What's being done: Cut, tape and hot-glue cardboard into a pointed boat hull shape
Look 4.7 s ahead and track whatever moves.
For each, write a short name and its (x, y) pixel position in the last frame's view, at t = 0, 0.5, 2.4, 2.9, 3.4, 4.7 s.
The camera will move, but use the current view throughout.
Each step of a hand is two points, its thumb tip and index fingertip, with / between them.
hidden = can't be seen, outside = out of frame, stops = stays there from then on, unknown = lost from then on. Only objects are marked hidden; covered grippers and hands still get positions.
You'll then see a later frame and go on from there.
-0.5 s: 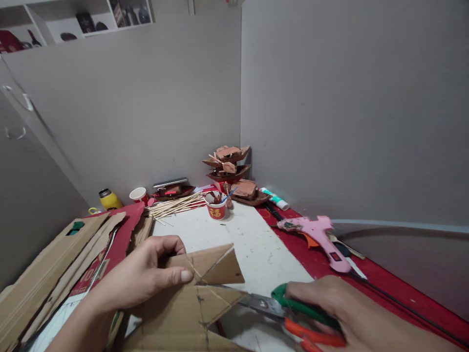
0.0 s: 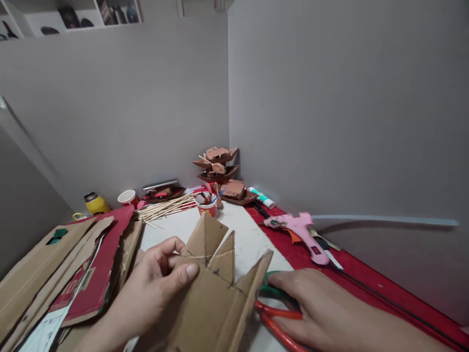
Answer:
spiked cardboard hull cutout: (205, 308) (258, 331) (259, 341) (266, 347) outside (154, 297)
scissors with green and orange handles: (270, 301) (273, 262) (273, 262) (273, 262) (273, 262) (244, 303)
triangular cardboard offcut: (215, 234) (253, 273) (263, 281) (259, 287) (255, 287) hidden
left hand: (200, 266)/(191, 269) (247, 298)/(240, 299) unknown
right hand: (270, 310)/(270, 309) (273, 280)/(270, 304) (260, 308)/(267, 323) (258, 302)/(262, 314) (259, 301)/(275, 318) (291, 326)/(276, 309)

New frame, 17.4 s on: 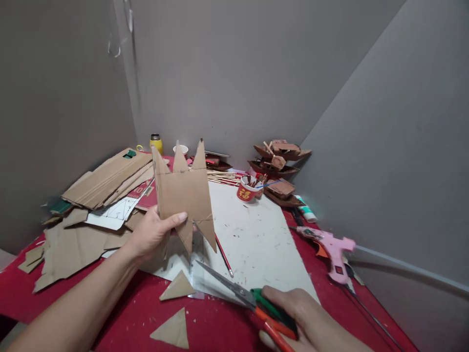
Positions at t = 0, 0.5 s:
scissors with green and orange handles: (248, 298) (248, 283)
right hand: (259, 330)/(275, 331) (257, 301)/(273, 308)

